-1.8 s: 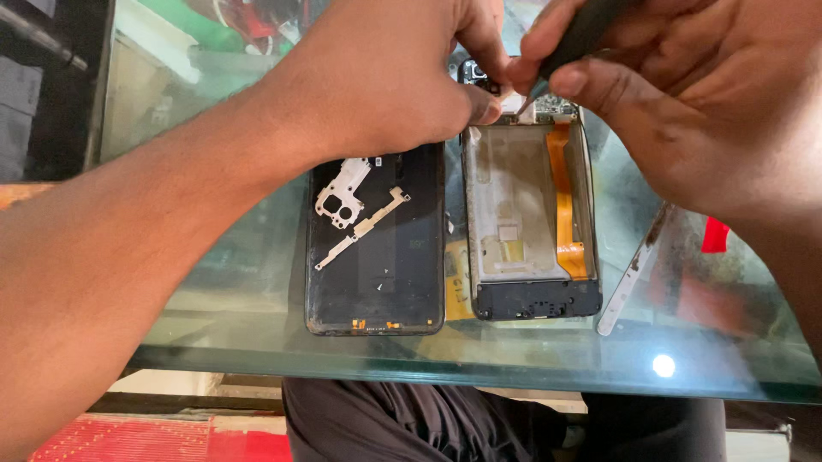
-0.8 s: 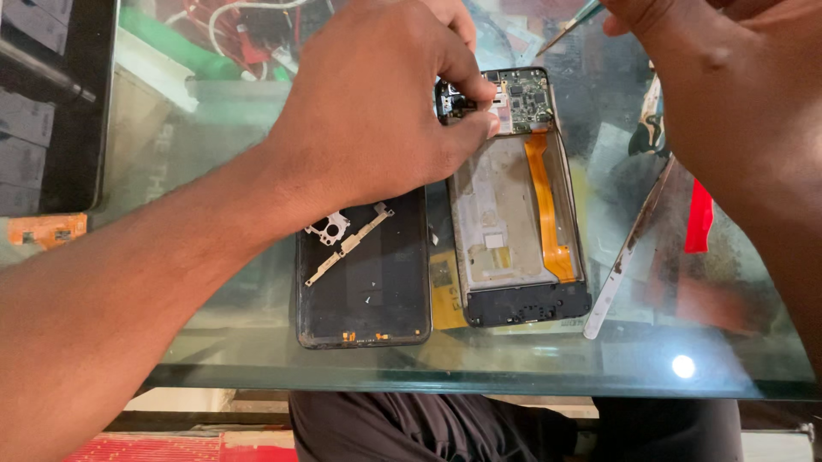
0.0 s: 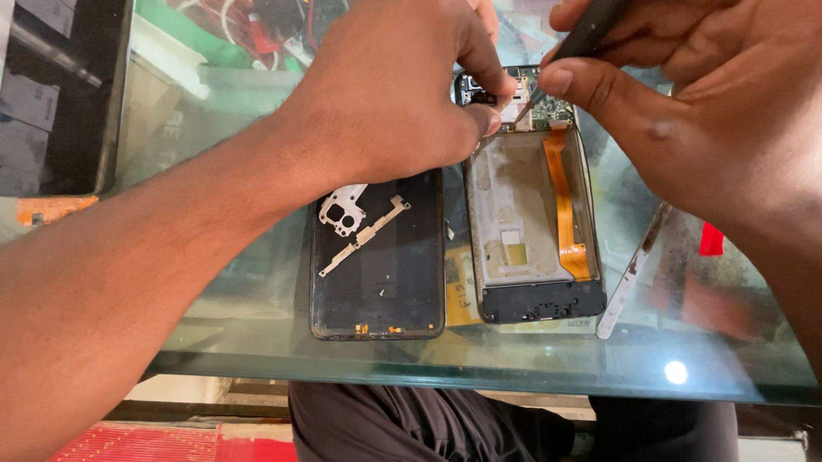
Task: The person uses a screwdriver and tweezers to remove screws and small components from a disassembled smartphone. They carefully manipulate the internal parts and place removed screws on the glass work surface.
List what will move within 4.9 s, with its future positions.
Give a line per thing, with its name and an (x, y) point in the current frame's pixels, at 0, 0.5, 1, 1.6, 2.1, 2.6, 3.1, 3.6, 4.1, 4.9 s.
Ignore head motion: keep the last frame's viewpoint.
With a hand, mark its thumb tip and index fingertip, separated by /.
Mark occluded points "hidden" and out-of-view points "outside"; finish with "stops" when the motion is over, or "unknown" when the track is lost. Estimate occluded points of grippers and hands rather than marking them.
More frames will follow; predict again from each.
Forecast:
black and teal precision screwdriver: (579, 38) (573, 42) (563, 54) (556, 59) (556, 54) (546, 63) (549, 63) (546, 65) (582, 53) (568, 58)
right hand: (550, 95)/(590, 68) (545, 107)/(594, 76) (524, 109)/(596, 68) (549, 122)/(595, 46) (542, 89)/(557, 43) (549, 90)/(534, 60) (519, 122)/(538, 79) (550, 100)/(544, 73) (574, 80)/(577, 63) (585, 42)/(597, 68)

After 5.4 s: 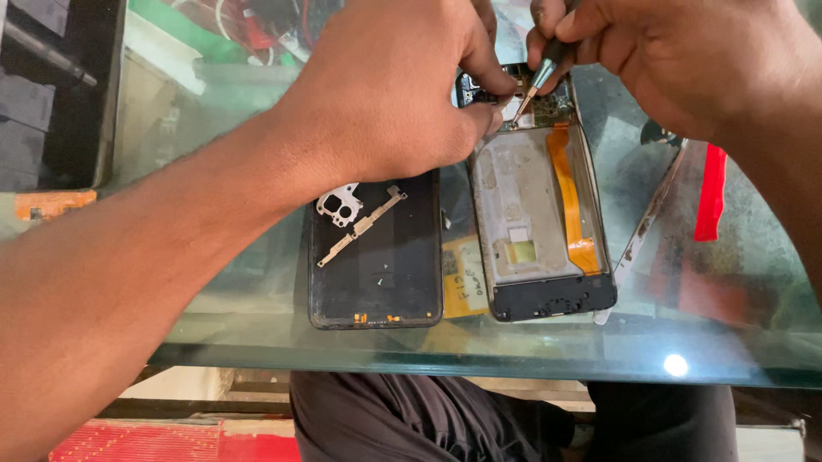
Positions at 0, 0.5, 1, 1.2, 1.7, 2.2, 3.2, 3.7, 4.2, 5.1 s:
black and teal precision screwdriver: (556, 49) (600, 10) (574, 24) (576, 22) (569, 33) (553, 36) (577, 23) (593, 55) (603, 47) (579, 65)
open smartphone chassis with orange flex cable: (536, 193) (515, 182) (518, 184) (518, 184) (520, 183) (521, 183) (521, 181) (537, 176) (542, 165) (545, 165)
left hand: (493, 123)/(499, 86) (487, 109)/(494, 80) (479, 108)/(489, 83) (481, 107)/(489, 84) (487, 101)/(491, 77) (480, 105)/(475, 81) (482, 104)/(489, 82) (496, 94)/(506, 68) (506, 80)/(522, 62) (506, 93)/(514, 69)
right hand: (570, 14)/(565, 32) outside/(584, 3) (585, 41)/(563, 23) (567, 41)/(548, 17) (560, 63)/(568, 40) (540, 91)/(600, 97) (557, 47)/(580, 21) (555, 74)/(588, 49) (585, 71)/(581, 68) (616, 99)/(583, 69)

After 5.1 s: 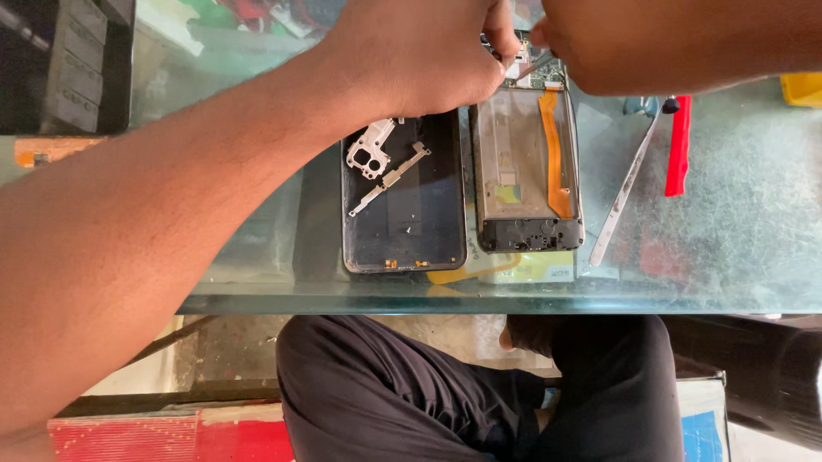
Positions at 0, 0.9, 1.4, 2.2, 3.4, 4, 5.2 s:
black and teal precision screwdriver: (548, 58) (567, 52) (519, 142) outside (549, 20) (553, 6) (555, 18)
open smartphone chassis with orange flex cable: (525, 144) (524, 144) (527, 145) (514, 155) stops
left hand: (492, 75)/(499, 54) (485, 77)/(494, 58) (484, 76)/(494, 57) (483, 81)/(488, 57) (481, 87)/(491, 61) (480, 85)/(490, 59) (480, 83)/(484, 62)
right hand: (580, 90)/(552, 62) (584, 78)/(553, 45) (595, 111)/(582, 68) outside (544, 44)/(567, 23) (544, 35)/(550, 22) (532, 59)/(558, 17)

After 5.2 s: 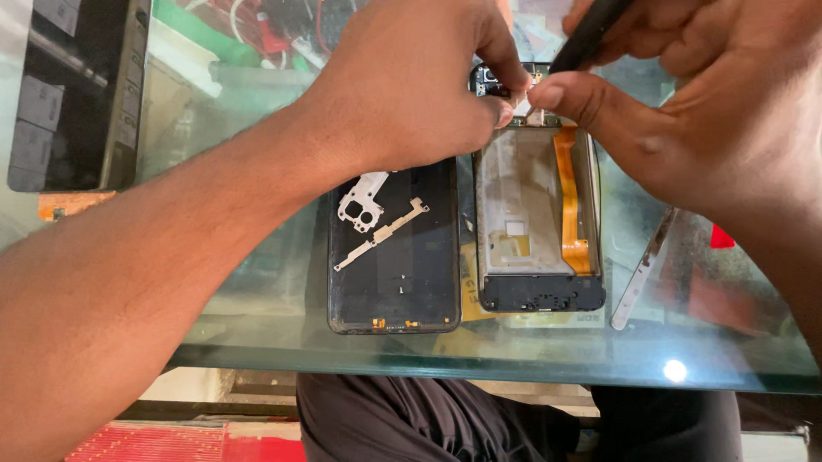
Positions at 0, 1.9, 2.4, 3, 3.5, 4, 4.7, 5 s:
black and teal precision screwdriver: (582, 41) hidden (597, 69) (607, 63) (588, 17) (584, 25) (578, 44) (549, 60)
open smartphone chassis with orange flex cable: (536, 189) (529, 193) (507, 201) (511, 196) (517, 192) (531, 191) stops
left hand: (501, 111)/(506, 87) (494, 119)/(496, 116) (493, 132)/(505, 98) (487, 121)/(503, 85) (475, 113)/(510, 72) (490, 131)/(506, 87) stops

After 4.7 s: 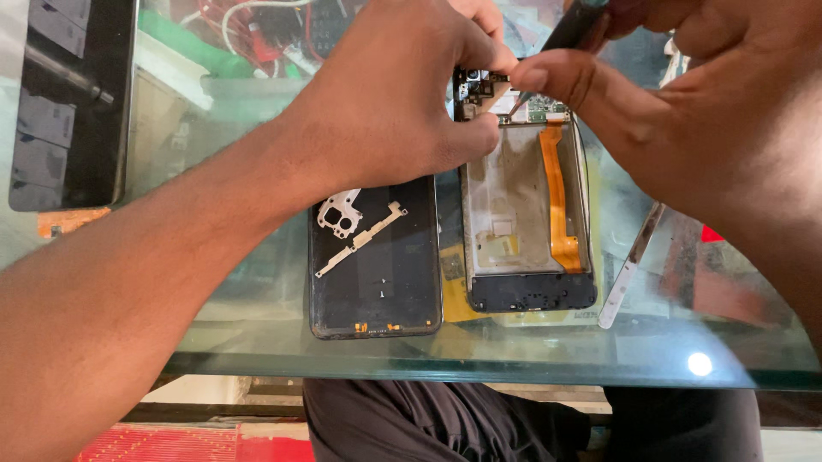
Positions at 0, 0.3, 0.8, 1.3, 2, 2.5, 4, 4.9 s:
black and teal precision screwdriver: (563, 36) (535, 53) (545, 42) (554, 30) (617, 46) (582, 83) (566, 87) (575, 86)
open smartphone chassis with orange flex cable: (525, 186) (525, 187) (526, 186) (526, 188) (543, 179) (544, 189) (544, 195) (546, 196)
left hand: (480, 126)/(492, 84) (485, 128)/(490, 87) (481, 126)/(476, 85) (481, 128)/(493, 79) (515, 112)/(521, 39) (507, 132)/(475, 59) (509, 139)/(540, 88) (523, 135)/(556, 74)
right hand: (567, 61)/(557, 49) (560, 62)/(551, 50) (563, 57)/(554, 43) (568, 61)/(562, 46) (603, 77)/(634, 49) (592, 96)/(629, 84) (571, 108)/(603, 97) (584, 111)/(601, 101)

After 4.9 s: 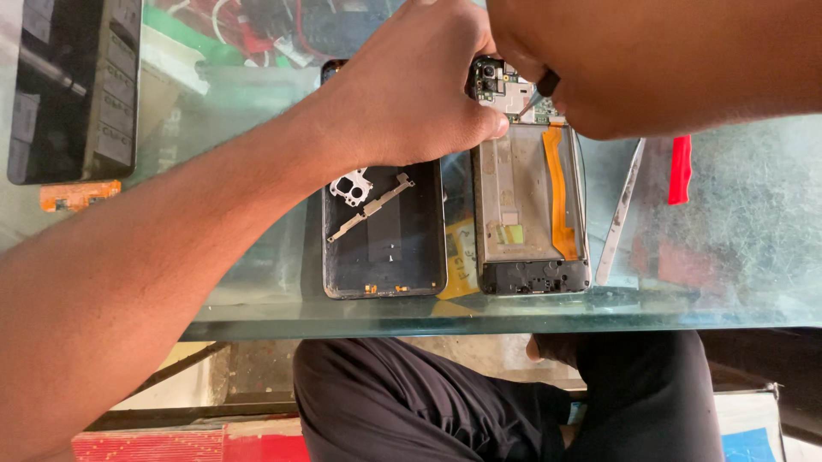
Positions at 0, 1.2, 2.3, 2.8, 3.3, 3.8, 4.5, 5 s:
black and teal precision screwdriver: (548, 82) (629, 62) (608, 123) (612, 137) (620, 98) (604, 124) (606, 116) (609, 112)
left hand: (507, 122)/(535, 66) (502, 105)/(517, 40) (491, 136)/(495, 73) (490, 141)/(498, 75) (489, 130)/(493, 64) (486, 129)/(490, 65) (485, 121)/(486, 60) (483, 123)/(481, 60)
right hand: (557, 105)/(571, 96) (593, 91)/(589, 62) (591, 135)/(583, 109) (591, 150)/(578, 124) (595, 120)/(593, 93) (587, 127)/(586, 101) (582, 121)/(585, 97) (583, 119)/(587, 95)

